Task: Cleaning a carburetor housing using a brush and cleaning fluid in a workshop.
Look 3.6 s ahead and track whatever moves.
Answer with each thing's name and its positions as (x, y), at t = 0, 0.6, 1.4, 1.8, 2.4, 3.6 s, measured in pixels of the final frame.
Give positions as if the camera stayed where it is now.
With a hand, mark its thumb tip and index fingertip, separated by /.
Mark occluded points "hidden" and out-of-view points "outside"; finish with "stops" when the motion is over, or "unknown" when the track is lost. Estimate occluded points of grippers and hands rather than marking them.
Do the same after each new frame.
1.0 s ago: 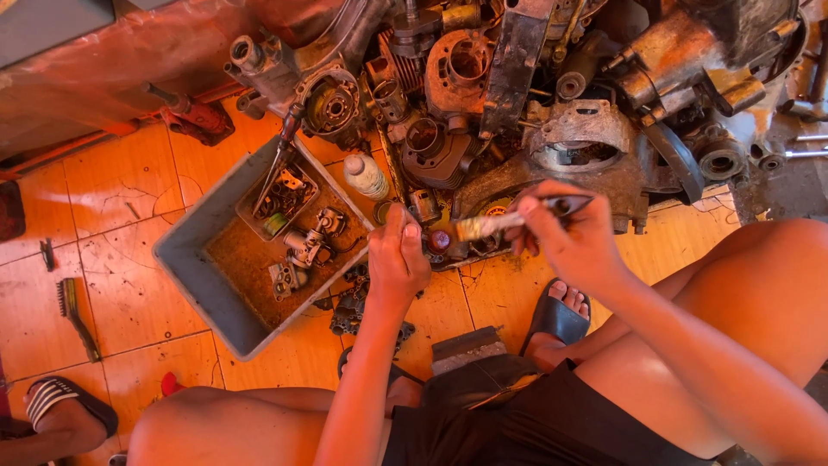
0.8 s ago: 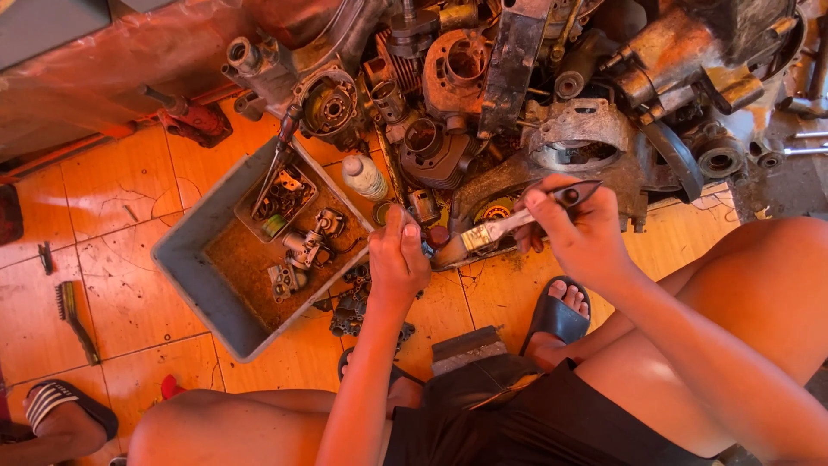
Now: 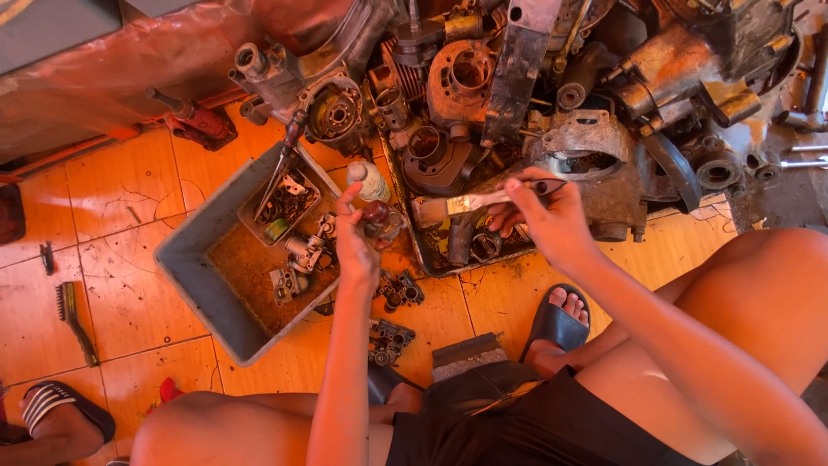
wooden-handled paint brush: (486, 199) (392, 212) (399, 210) (406, 213) (457, 239) (511, 223)
carburetor housing with red cap: (380, 224) (351, 242) (329, 231) (337, 236) (374, 237) (422, 230)
left hand: (357, 210)/(361, 189) (331, 235)/(331, 209) (306, 227)/(320, 199) (311, 227)/(322, 204) (347, 229)/(357, 206) (396, 221)/(405, 194)
right hand: (506, 184)/(493, 194) (388, 212)/(392, 215) (407, 197)/(414, 217) (422, 207)/(425, 219) (475, 221)/(460, 243) (511, 205)/(516, 226)

